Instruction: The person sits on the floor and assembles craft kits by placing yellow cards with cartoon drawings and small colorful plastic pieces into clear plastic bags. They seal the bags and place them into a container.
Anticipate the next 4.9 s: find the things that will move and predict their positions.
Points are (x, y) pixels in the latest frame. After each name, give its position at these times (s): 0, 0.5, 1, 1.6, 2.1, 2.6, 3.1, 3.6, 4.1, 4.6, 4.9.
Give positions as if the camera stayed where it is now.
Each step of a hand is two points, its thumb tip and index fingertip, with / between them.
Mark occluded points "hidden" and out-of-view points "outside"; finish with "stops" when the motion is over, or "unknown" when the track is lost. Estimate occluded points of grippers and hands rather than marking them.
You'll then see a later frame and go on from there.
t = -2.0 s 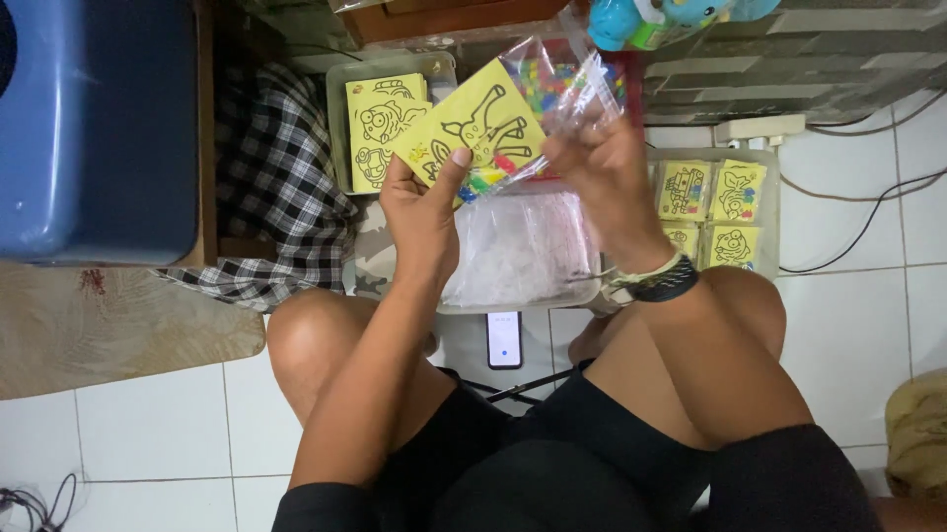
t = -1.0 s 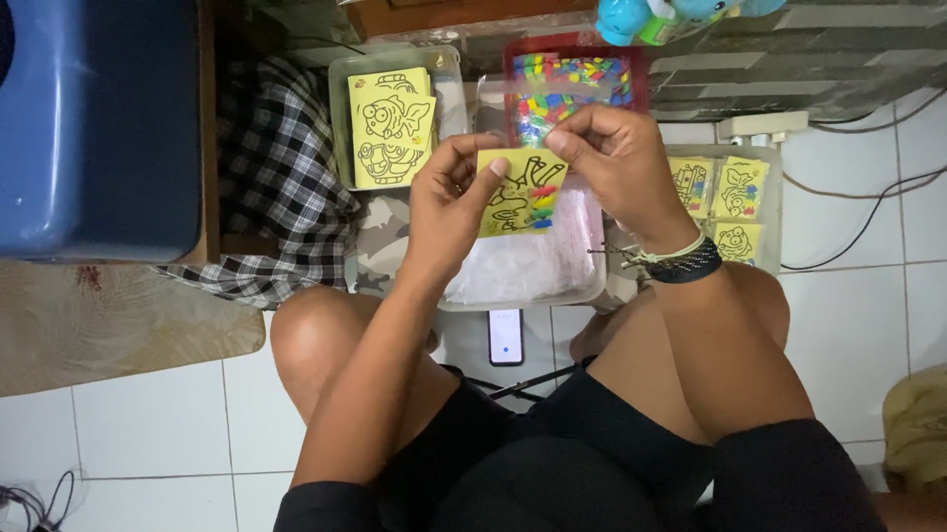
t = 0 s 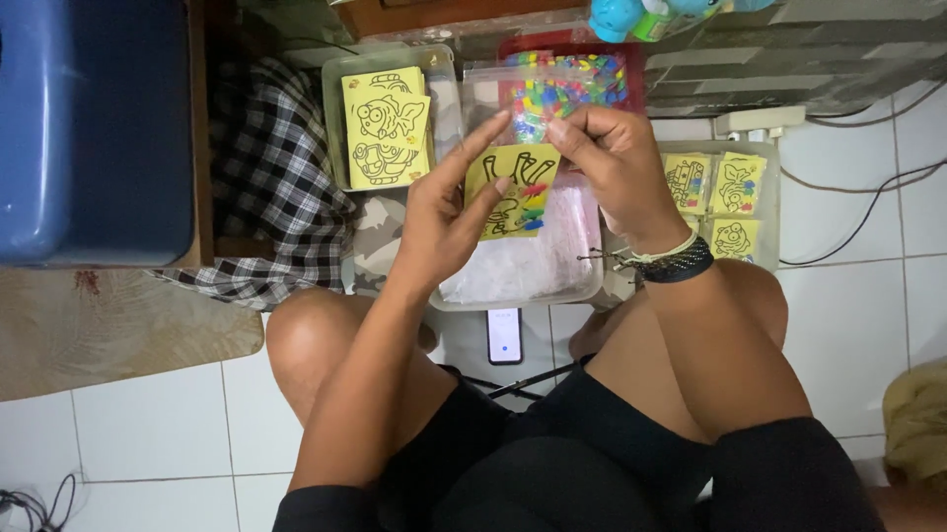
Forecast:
bagged yellow deer card kit: (511, 189) (496, 189) (504, 191) (495, 188) (497, 189) (498, 191) (501, 181) (498, 166) (506, 176) (527, 166) (767, 111)
left hand: (505, 180)/(504, 121) (487, 166)/(488, 134) (493, 175)/(501, 143) (485, 168)/(491, 137) (480, 170)/(484, 150) (475, 166)/(475, 163) (468, 165)/(466, 162) (457, 151)/(443, 169) (462, 155)/(456, 179) (476, 166)/(469, 187) (500, 219)/(495, 214)
right hand: (548, 125)/(563, 162) (528, 153)/(522, 121) (558, 118)/(568, 71) (525, 151)/(523, 119) (528, 158)/(526, 143) (523, 154)/(527, 155) (528, 152)/(539, 150) (529, 148)/(540, 150) (535, 153)/(545, 156) (562, 141)/(573, 151) (783, 74)/(808, 87)

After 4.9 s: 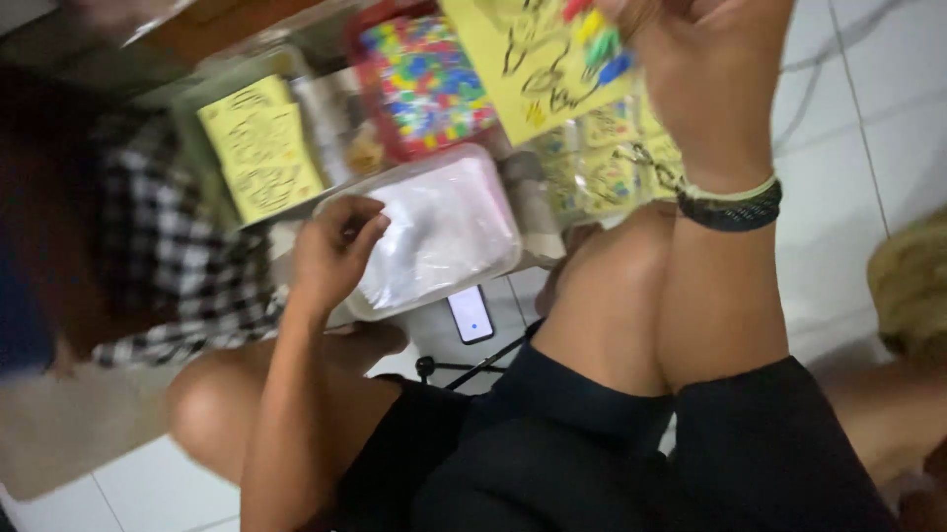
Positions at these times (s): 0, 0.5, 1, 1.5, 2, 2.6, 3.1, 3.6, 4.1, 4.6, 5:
bagged yellow deer card kit: (540, 52) (709, 196) (665, 156) (671, 154) stops
clear plastic bag: hidden hidden hidden hidden hidden (414, 223) (417, 220) (409, 211) (399, 200) (407, 206) (403, 195)
left hand: (384, 219)/(380, 213) (420, 257)/(416, 221) (424, 262)/(415, 223) (419, 253)/(418, 239) (387, 266)/(383, 225) (320, 265)/(308, 211) (365, 247)/(356, 200) (399, 213)/(373, 178) (363, 202)/(345, 165) (378, 207)/(352, 153) (379, 205)/(363, 179)
right hand: outside/(590, 5) (735, 190)/(738, 204) (677, 160)/(697, 143) (659, 163)/(666, 163) (553, 124)/(544, 102) (448, 249)/(427, 196) (428, 209)/(430, 207) (415, 197)/(398, 197) (395, 174)/(393, 145) (390, 182)/(394, 182) (394, 188)/(397, 177)

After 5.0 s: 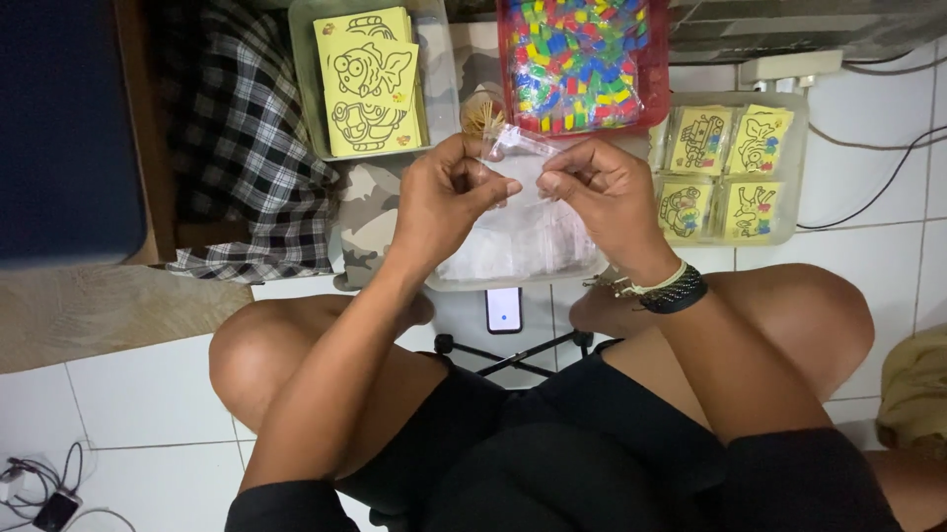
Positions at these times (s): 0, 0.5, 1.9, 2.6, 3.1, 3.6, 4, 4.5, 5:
clear plastic bag: (521, 180) (519, 179) (502, 170) (306, 61) (312, 58) (407, 86) (486, 134) (485, 150) (479, 176)
yellow fish drawing card: (371, 72) (371, 72) (371, 72) (371, 72) (374, 90) (587, 23) (611, 38) (589, 64) (551, 103)
left hand: (511, 187)/(501, 156) (511, 189)/(508, 164) (460, 156)/(466, 142) (284, 84)/(272, 78) (282, 75)/(278, 65) (397, 102)/(395, 84) (502, 147)/(499, 148) (504, 158)/(508, 142) (492, 164)/(496, 160)
right hand: (543, 176)/(547, 164) (533, 189)/(548, 138) (559, 155)/(557, 138) (385, 105)/(380, 67) (380, 83)/(388, 53) (621, 24)/(635, 38) (665, 39)/(672, 37) (644, 58)/(653, 60) (608, 78)/(614, 92)

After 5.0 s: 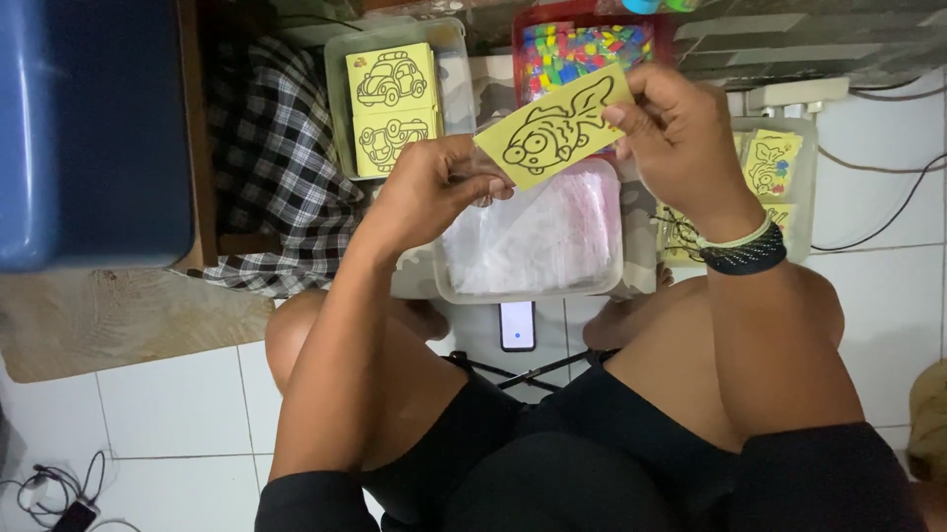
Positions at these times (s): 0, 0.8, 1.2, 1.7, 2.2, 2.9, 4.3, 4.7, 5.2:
clear plastic bag: (491, 195) (515, 198) (521, 180) (515, 173) (538, 143) (445, 84) (540, 131) (540, 137) (537, 143)
yellow fish drawing card: (556, 127) (565, 129) (536, 154) (512, 191) (530, 158) (442, 91) (522, 146) (528, 152) (529, 159)
strip of small colorful pieces: hidden hidden hidden hidden hidden hidden (590, 92) (576, 111) (555, 122)
left hand: (503, 182)/(506, 179) (527, 187)/(533, 184) (528, 167)/(536, 156) (527, 151)/(532, 125) (518, 156)/(527, 141) (425, 90)/(426, 83) (500, 148)/(483, 149) (508, 155)/(498, 154) (509, 161)/(499, 158)
right hand: (609, 105)/(615, 117) (611, 96)/(609, 84) (572, 127)/(578, 114) (534, 164)/(534, 144) (574, 111)/(579, 114) (603, 93)/(608, 79) (617, 78)/(621, 60) (604, 95)/(579, 104) (603, 90)/(580, 89)

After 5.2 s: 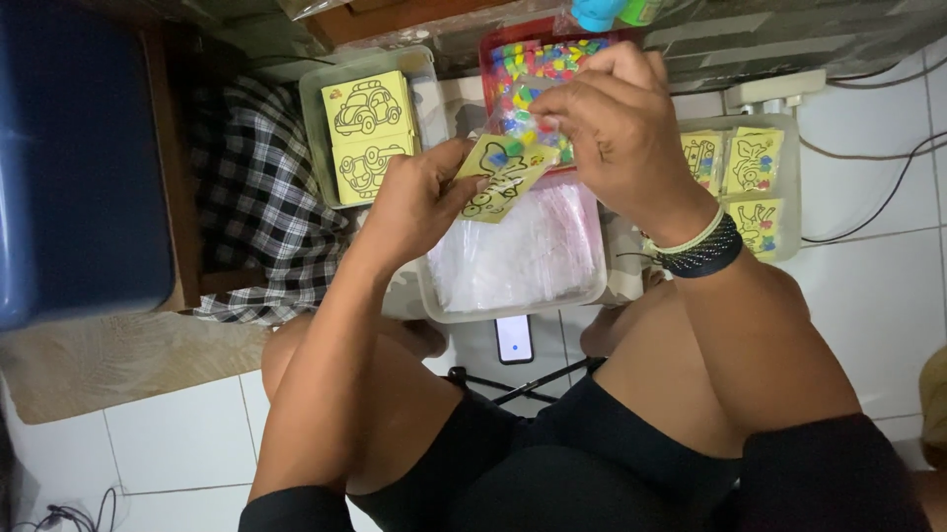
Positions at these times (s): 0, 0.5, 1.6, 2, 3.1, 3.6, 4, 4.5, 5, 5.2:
clear plastic bag: (503, 163) (500, 153) (409, 117) (384, 119) (393, 120) (392, 121) (391, 121) (407, 119) (415, 118) (406, 120)
yellow fish drawing card: (500, 177) (494, 166) (407, 122) (383, 123) (393, 124) (392, 125) (391, 125) (407, 125) (415, 123) (406, 124)
strip of small colorful pieces: (516, 142) (515, 170) (412, 140) (391, 138) (399, 139) (398, 139) (397, 140) (417, 140) (428, 137) (419, 138)
left hand: (480, 180)/(470, 178) (477, 171)/(482, 153) (397, 121)/(389, 116) (376, 122)/(367, 122) (382, 125)/(376, 129) (380, 125)/(373, 130) (380, 125)/(376, 121) (398, 126)/(380, 140) (401, 127)/(395, 122) (392, 128)/(389, 115)
right hand: (561, 108)/(537, 110) (582, 71)/(577, 33) (482, 167)/(500, 178) (488, 172)/(485, 175) (492, 150)/(483, 150) (489, 146)/(480, 146) (489, 155)/(483, 154) (483, 147)/(478, 138) (475, 152)/(461, 127) (476, 146)/(457, 129)

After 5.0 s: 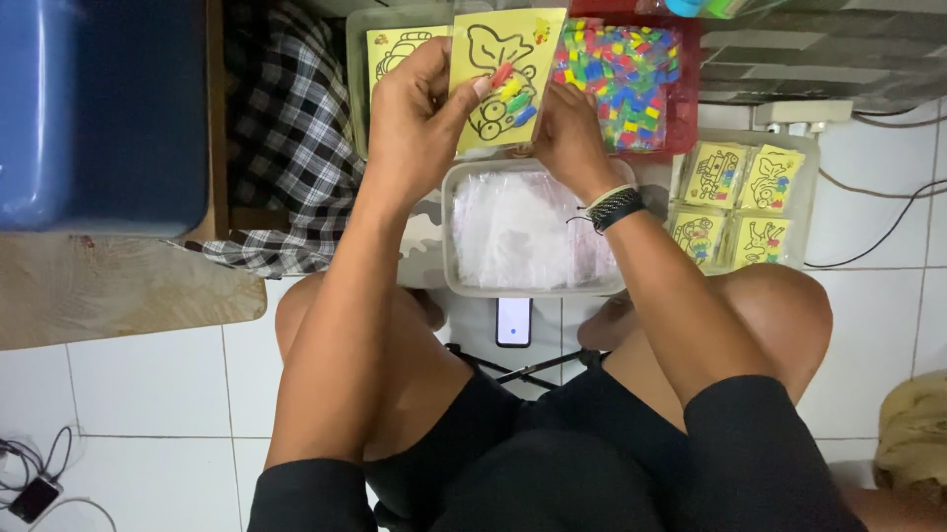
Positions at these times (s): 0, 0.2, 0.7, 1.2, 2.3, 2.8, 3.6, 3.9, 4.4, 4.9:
clear plastic bag: (505, 72) (496, 73) (481, 73) stops
yellow fish drawing card: (503, 78) (495, 77) (480, 77) stops
strip of small colorful pieces: (513, 96) (506, 95) (490, 93) stops
left hand: (487, 80)/(482, 73) (480, 79)/(478, 64) (462, 77)/(462, 68) (463, 79)/(458, 70) (459, 81)/(451, 76) (457, 80)/(453, 73) (459, 81)/(455, 71) (460, 80)/(454, 75) stops
right hand: (527, 125)/(518, 96) (530, 119)/(515, 97) (539, 119)/(533, 122) (529, 110)/(537, 107) (520, 115)/(520, 116) (521, 117)/(524, 118) (552, 130)/(543, 91) (534, 126)/(540, 114) (536, 140)/(537, 139) (555, 110)/(559, 110)

